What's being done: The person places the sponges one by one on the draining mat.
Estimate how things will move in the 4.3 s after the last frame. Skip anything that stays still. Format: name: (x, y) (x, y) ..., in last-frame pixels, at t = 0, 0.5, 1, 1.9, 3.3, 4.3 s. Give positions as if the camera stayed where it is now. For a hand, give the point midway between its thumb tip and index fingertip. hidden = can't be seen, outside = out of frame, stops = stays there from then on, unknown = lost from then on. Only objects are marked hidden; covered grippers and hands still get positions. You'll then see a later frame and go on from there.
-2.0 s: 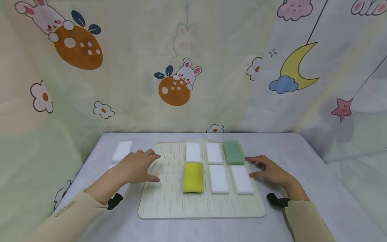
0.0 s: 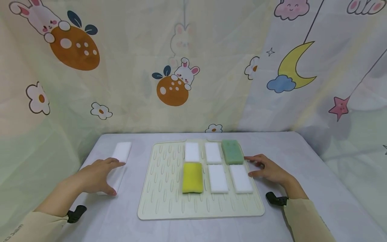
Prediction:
white sponge: (112, 178) (112, 178) (113, 178) (114, 178) (126, 174) (139, 172)
left hand: (120, 181) (120, 182) (121, 182) (121, 182) (134, 175) (148, 173)

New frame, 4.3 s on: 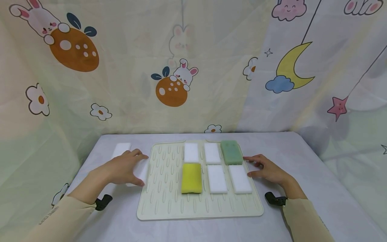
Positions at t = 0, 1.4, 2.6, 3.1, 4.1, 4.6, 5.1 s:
white sponge: (138, 172) (158, 173) (169, 176) stops
left hand: (147, 173) (166, 173) (178, 177) (178, 178) (178, 178) (178, 178) (177, 175)

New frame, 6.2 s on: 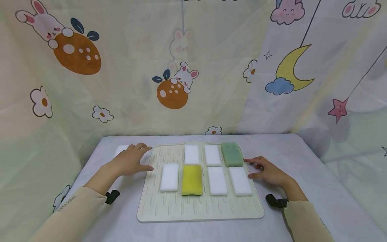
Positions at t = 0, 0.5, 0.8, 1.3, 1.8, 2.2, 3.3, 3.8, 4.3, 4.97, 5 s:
left hand: (152, 160) (141, 158) (136, 157) (131, 156) (129, 156) (129, 156) (130, 156) (129, 156) (130, 155) (135, 153) (136, 153)

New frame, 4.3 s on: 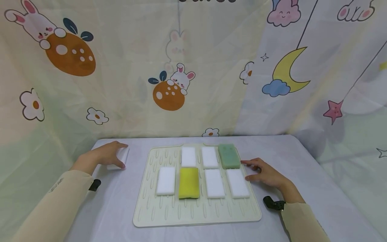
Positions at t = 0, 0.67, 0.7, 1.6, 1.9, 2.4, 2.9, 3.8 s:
white sponge: (118, 157) (123, 156) (124, 156) (143, 155) (148, 154) (153, 154) (159, 155) (168, 156)
left hand: (126, 158) (131, 156) (132, 156) (152, 154) (156, 153) (162, 153) (167, 153) (176, 155)

